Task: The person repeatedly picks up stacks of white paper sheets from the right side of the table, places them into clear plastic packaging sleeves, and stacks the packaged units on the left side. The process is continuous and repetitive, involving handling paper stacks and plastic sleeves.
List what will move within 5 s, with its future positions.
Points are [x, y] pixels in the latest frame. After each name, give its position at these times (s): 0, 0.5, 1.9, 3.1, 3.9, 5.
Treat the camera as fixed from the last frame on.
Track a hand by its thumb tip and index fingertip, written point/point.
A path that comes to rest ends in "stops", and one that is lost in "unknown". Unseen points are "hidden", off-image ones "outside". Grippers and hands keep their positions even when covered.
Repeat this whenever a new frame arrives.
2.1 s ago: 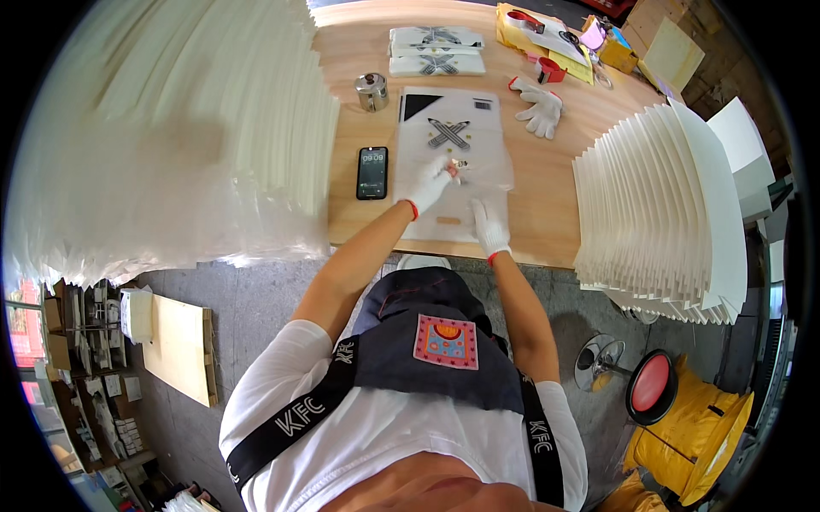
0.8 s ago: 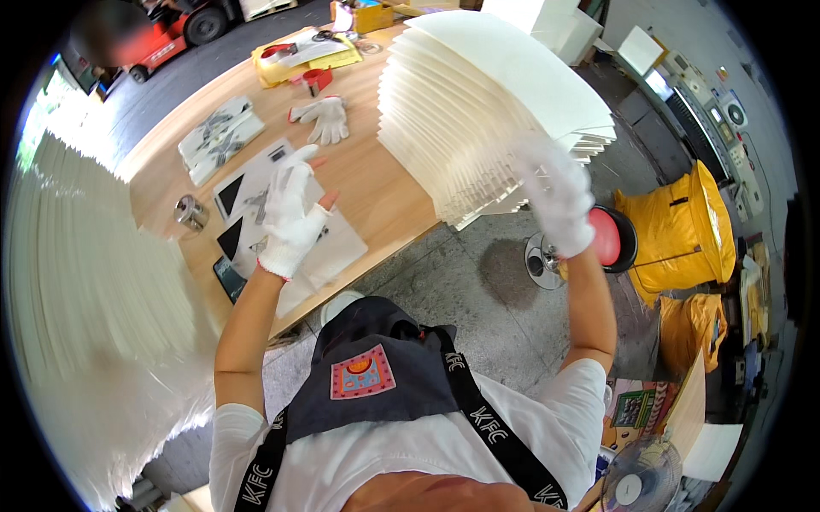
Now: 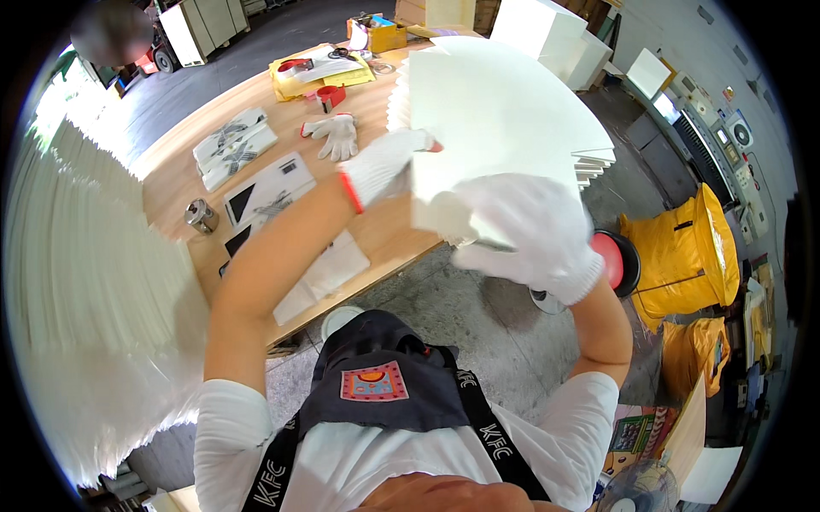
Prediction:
clear printed plastic sleeve: [306, 269] [306, 269] [319, 263] [315, 222] [318, 226] [156, 160]
bundle of white paper sheets: [493, 138] [435, 171] [399, 251] [413, 257] [406, 261] [460, 231]
left hand: [434, 137]/[442, 141] [421, 269]/[400, 210] [314, 237]/[307, 212] [331, 246]/[324, 232] [330, 218]/[333, 219] [239, 180]/[234, 160]
right hand: [496, 223]/[497, 186] [415, 240]/[418, 211] [417, 285]/[419, 273] [425, 285]/[427, 275] [428, 308]/[430, 298] [471, 281]/[478, 270]

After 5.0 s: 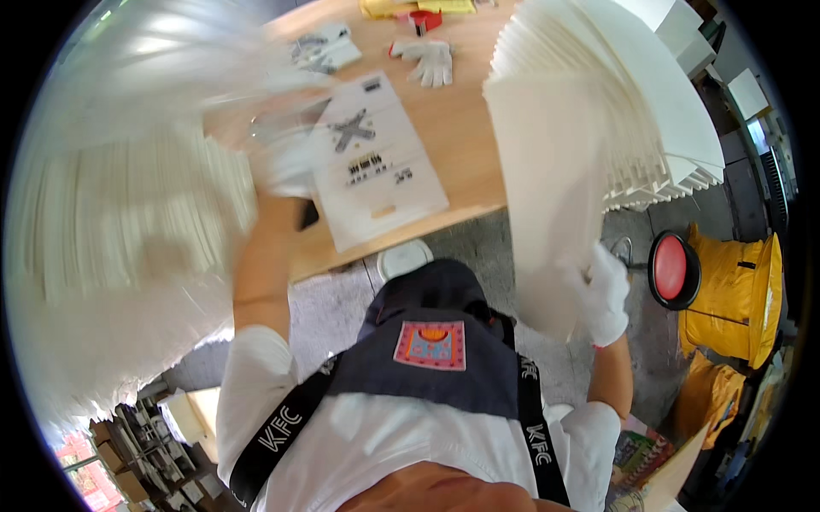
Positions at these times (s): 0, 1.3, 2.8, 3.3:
clear printed plastic sleeve: [199, 77] [439, 155] [386, 204] [381, 202]
bundle of white paper sheets: [552, 196] [480, 205] [385, 196] [380, 192]
left hand: [306, 98]/[301, 76] [447, 274]/[469, 265] [338, 259]/[331, 259] [333, 314]/[330, 315]
right hand: [561, 262]/[570, 251] [507, 204]/[495, 193] [467, 281]/[472, 281] [439, 219]/[433, 222]

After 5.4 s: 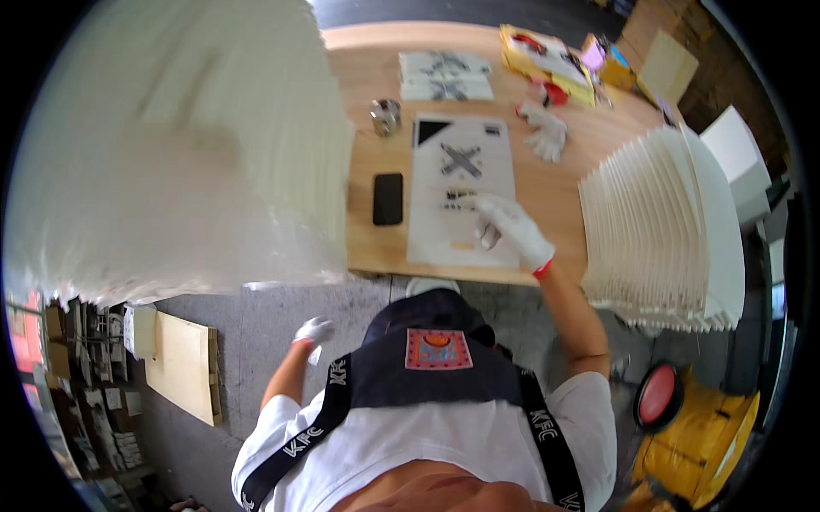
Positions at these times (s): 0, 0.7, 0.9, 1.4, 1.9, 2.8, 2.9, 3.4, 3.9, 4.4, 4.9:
clear printed plastic sleeve: [461, 186] [462, 190] [459, 184] [467, 187] [487, 205] [469, 207] [469, 207] [469, 207] [456, 201] [415, 212] [411, 177]
bundle of white paper sheets: [720, 220] [720, 220] [720, 220] [720, 220] [720, 220] [700, 250] [679, 255] [623, 237] [516, 262] [487, 256] [485, 254]
left hand: [322, 325]/[323, 325] [456, 231]/[450, 231] [459, 215]/[459, 214] [480, 191]/[487, 185] [490, 191]/[492, 157] [671, 221]/[670, 227] [645, 215]/[644, 221] [561, 325]/[590, 268] [475, 184]/[484, 170] [437, 206]/[449, 188] [436, 229]/[464, 199]
right hand: [486, 203]/[466, 205] [498, 284]/[485, 282] [474, 224]/[465, 232] [463, 229]/[466, 227] [510, 262]/[505, 246] [659, 302]/[674, 274] [678, 310]/[700, 282] [589, 284]/[599, 264] [543, 318]/[549, 317] [524, 306]/[532, 303] [519, 298]/[528, 295]

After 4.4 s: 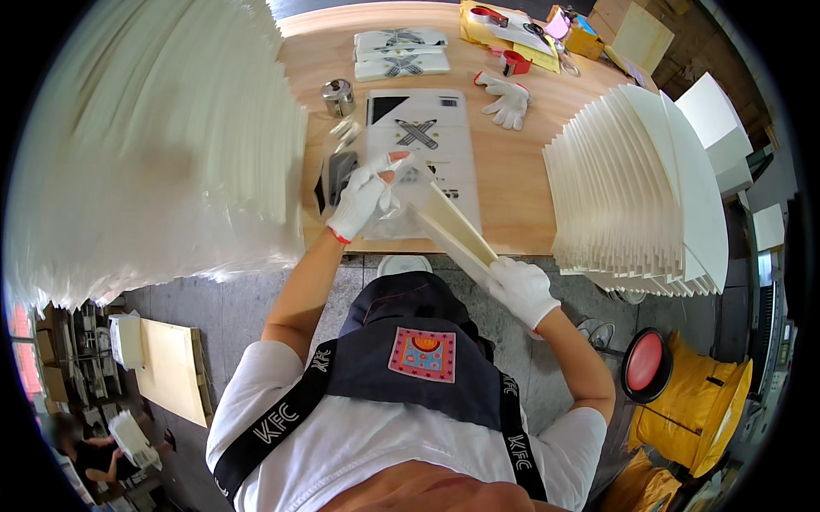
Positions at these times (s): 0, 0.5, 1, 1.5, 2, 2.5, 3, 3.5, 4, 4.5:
clear printed plastic sleeve: [373, 187] [364, 152] [462, 161] [427, 206] [431, 237] [439, 194] [426, 219] [431, 216] outside hidden
bundle of white paper sheets: [452, 229] [451, 227] [467, 208] [429, 223] [430, 238] [438, 190] [427, 208] [434, 205] hidden hidden
left hand: [393, 179]/[406, 161] [389, 202]/[417, 170] [466, 256]/[491, 250] [443, 277]/[452, 271] [374, 300]/[365, 300] [378, 232]/[373, 231] [342, 278]/[346, 278] [402, 221]/[390, 226] unknown
right hand: [491, 280]/[500, 278] [485, 272]/[495, 269] [477, 220]/[475, 212] [463, 262]/[481, 244] [484, 326]/[488, 333] [497, 259]/[497, 266] [490, 280]/[486, 288] [478, 267]/[463, 266] outside unknown

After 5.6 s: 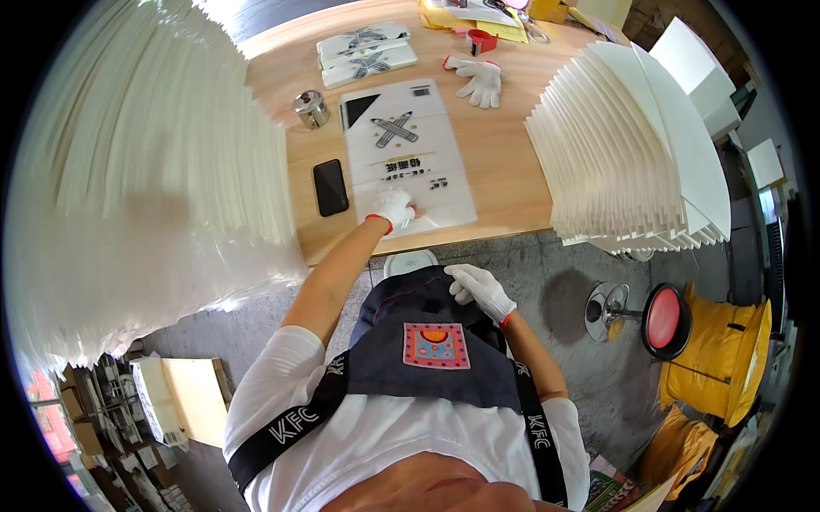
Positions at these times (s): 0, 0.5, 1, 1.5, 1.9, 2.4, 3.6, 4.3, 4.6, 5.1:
clear printed plastic sleeve: [405, 156] [411, 161] [413, 169] [412, 165] [418, 177] [407, 186] [407, 186] [391, 159] [394, 167] [418, 130]
bundle of white paper sheets: [687, 138] [687, 138] [687, 138] [687, 138] [687, 138] [689, 159] [575, 179] [452, 201] [455, 219] [466, 210]
left hand: [416, 214]/[408, 210] [413, 178]/[413, 181] [427, 161]/[434, 149] [428, 210]/[442, 191] [420, 181]/[415, 148] [561, 152]/[572, 134] [522, 272]/[541, 211] [382, 144]/[392, 126] [434, 251]/[442, 242] [417, 240]/[427, 236]
right hand: [458, 271]/[448, 271] [425, 174]/[425, 176] [449, 209]/[444, 194] [420, 187]/[419, 174] [465, 237]/[461, 220] [677, 193]/[690, 183] [556, 222]/[559, 206] [500, 263]/[509, 259] [471, 236]/[468, 232] [484, 193]/[467, 192]

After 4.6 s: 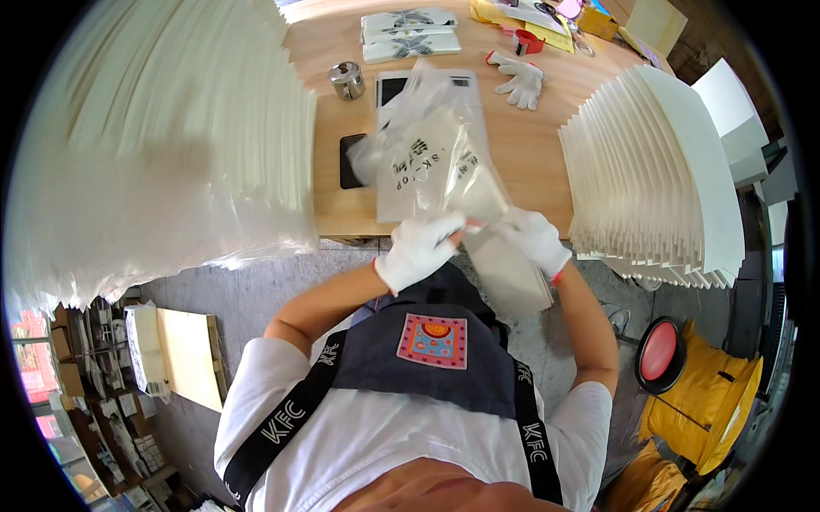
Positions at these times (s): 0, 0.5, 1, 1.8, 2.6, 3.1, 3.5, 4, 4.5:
clear printed plastic sleeve: [425, 150] [455, 117] [436, 152] [439, 210] [449, 180] [441, 188] [450, 20] hidden hidden
bundle of white paper sheets: [477, 212] [489, 206] [443, 193] [439, 219] [450, 168] [443, 175] [451, 12] hidden hidden
left hand: [452, 241]/[462, 233] [438, 227]/[448, 225] [467, 209]/[476, 202] [379, 272]/[371, 272] [376, 258]/[377, 259] [385, 216]/[386, 214] [464, 176]/[446, 138] unknown
right hand: [491, 233]/[489, 228] [512, 192]/[494, 188] [458, 224]/[466, 213] [496, 287]/[502, 288] [520, 271]/[524, 278] [506, 260]/[499, 268] [492, 154]/[447, 137] unknown

